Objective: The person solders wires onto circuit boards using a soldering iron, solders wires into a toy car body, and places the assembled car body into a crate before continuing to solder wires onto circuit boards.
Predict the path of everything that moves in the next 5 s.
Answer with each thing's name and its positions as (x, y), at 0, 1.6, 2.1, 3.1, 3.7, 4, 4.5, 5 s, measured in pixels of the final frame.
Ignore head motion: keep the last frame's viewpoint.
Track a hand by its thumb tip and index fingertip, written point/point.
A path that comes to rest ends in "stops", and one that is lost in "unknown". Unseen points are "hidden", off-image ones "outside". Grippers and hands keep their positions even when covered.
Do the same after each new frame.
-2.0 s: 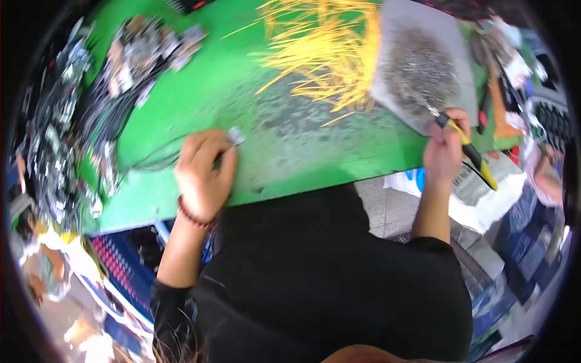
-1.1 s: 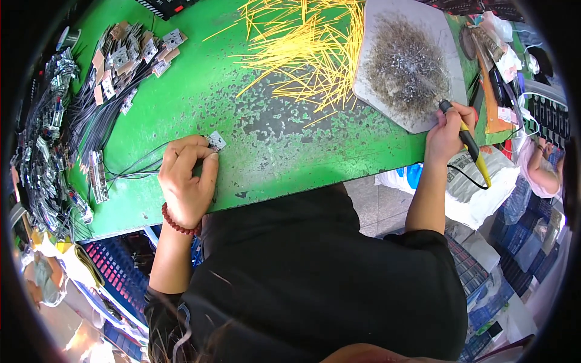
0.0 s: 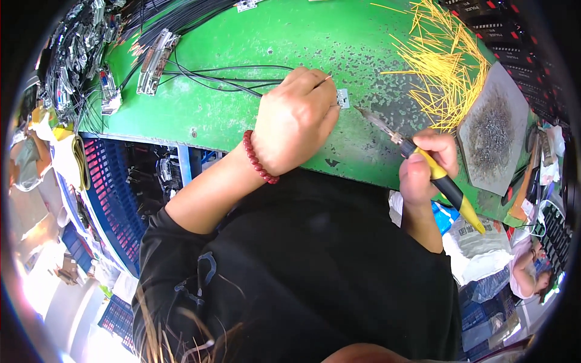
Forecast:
yellow and black soldering iron: (430, 167) (428, 165) (428, 167) (425, 157) (432, 158) (427, 154) (438, 151) (390, 69)
right hand: (412, 155)/(419, 143) (408, 151)/(414, 141) (410, 153)/(417, 140) (404, 142)/(411, 132) (413, 142)/(419, 132) (405, 137)/(410, 129) (424, 134)/(429, 112) (342, 60)/(344, 28)

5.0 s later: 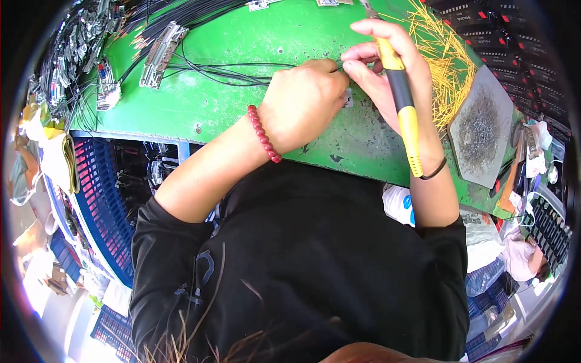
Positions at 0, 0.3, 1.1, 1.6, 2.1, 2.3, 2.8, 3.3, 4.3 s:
yellow and black soldering iron: (394, 71) (405, 81) (397, 110) (395, 111) (392, 111) (425, 132) (421, 154) (417, 156) (422, 152)
left hand: (337, 98)/(334, 95) (340, 104)/(339, 93) (338, 96)/(333, 93) (336, 99)/(332, 96) (332, 96)/(330, 93) (332, 96)/(329, 95) (331, 94)/(327, 95) (335, 96)/(329, 95) (329, 92)/(323, 90)
right hand: (349, 61)/(355, 32) (367, 66)/(375, 44) (362, 99)/(371, 76) (362, 98)/(370, 78) (365, 94)/(372, 74) (404, 110)/(401, 84) (401, 137)/(408, 127) (395, 141)/(404, 130) (402, 137)/(408, 127)

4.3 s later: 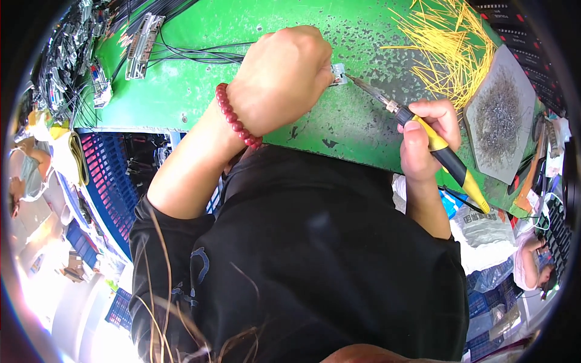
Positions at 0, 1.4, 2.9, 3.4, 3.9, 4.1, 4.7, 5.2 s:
yellow and black soldering iron: (430, 138) (421, 149) (548, 257) (502, 106) (468, 47) outside (435, 80) (412, 105)
black toy police car body: hidden hidden hidden (329, 73) (316, 37) outside outside outside
left hand: (320, 69)/(312, 67) (315, 81)/(311, 75) (107, 246)/(62, 261) (165, 162)/(180, 107) (283, 40)/(266, 10) (295, 19)/outside (326, 57)/(323, 54) (331, 70)/(325, 65)
right hand: (406, 119)/(414, 108) (397, 114)/(396, 99) unknown

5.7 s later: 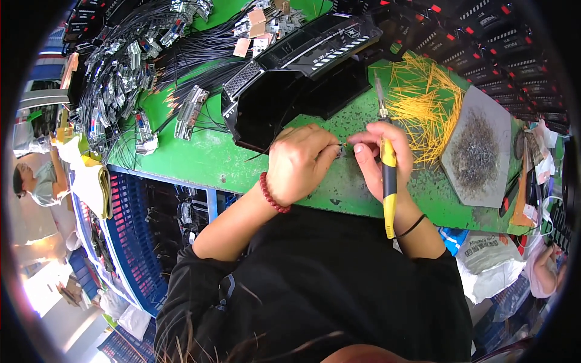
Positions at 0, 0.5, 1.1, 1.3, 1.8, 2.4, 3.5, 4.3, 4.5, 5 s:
yellow and black soldering iron: (389, 158) (400, 154) (389, 160) (380, 156) (364, 161) (365, 165) (493, 228) (493, 225) (493, 218) (443, 197)
left hand: (334, 146)/(331, 145) (330, 146)/(329, 144) (329, 146)/(327, 143) (332, 148)/(329, 145) (328, 149)/(325, 146) (332, 146)/(332, 145) (320, 143)/(322, 143) (323, 142)/(323, 142) (320, 143)/(318, 143) (330, 142)/(326, 144)
right hand: (356, 146)/(370, 126) (369, 139)/(382, 122) (357, 145)/(370, 126) (347, 146)/(357, 125) (351, 154)/(346, 133) (348, 158)/(349, 136) (491, 204)/(493, 204) (490, 198)/(493, 199) (490, 193)/(491, 193) (423, 180)/(428, 171)

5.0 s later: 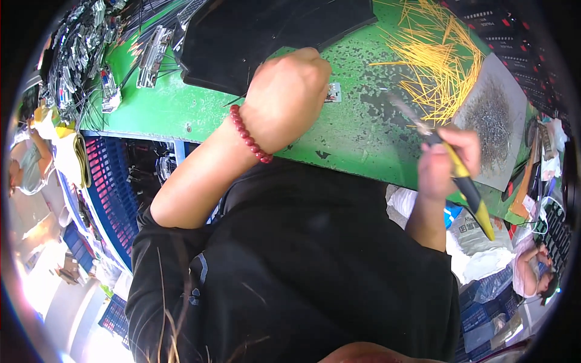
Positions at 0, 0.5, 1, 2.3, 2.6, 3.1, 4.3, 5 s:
yellow and black soldering iron: (456, 168) (415, 147) (422, 148) (414, 142) (418, 146) (397, 146) (375, 124) (428, 144)
right hand: (434, 142)/(440, 132) (385, 128)/(398, 117) (396, 129)/(407, 119) (383, 124)/(396, 114) (388, 127)/(401, 116) (368, 117)/(377, 99) (345, 100)/(348, 91) (418, 131)/(410, 90)

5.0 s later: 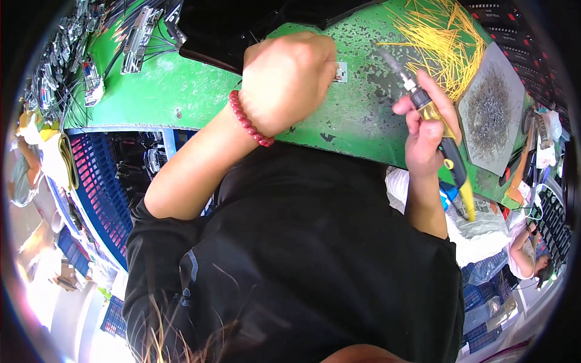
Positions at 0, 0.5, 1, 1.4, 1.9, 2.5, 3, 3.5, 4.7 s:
yellow and black soldering iron: (438, 127) (429, 126) (426, 123) (439, 134) (397, 106) (398, 83) (387, 109) (387, 111) (427, 114)
small circuit board with black wires: (340, 72) (340, 73) (340, 72) (340, 72) (337, 71) (350, 69) (349, 72) (352, 73) hidden
left hand: (329, 62)/(321, 62) (329, 59)/(321, 58) (329, 60)/(322, 60) (329, 59)/(322, 59) (326, 63)/(325, 59) (334, 72)/(330, 67) (313, 55)/(314, 40) (338, 31)/(382, 28) (345, 86)/(350, 75)
right hand: (430, 113)/(418, 71) (398, 106)/(409, 96) (396, 107)/(406, 95) (416, 114)/(421, 100) (370, 80)/(379, 68) (366, 63)/(379, 42) (365, 85)/(371, 74) (366, 88)/(370, 75) (379, 84)/(415, 63)

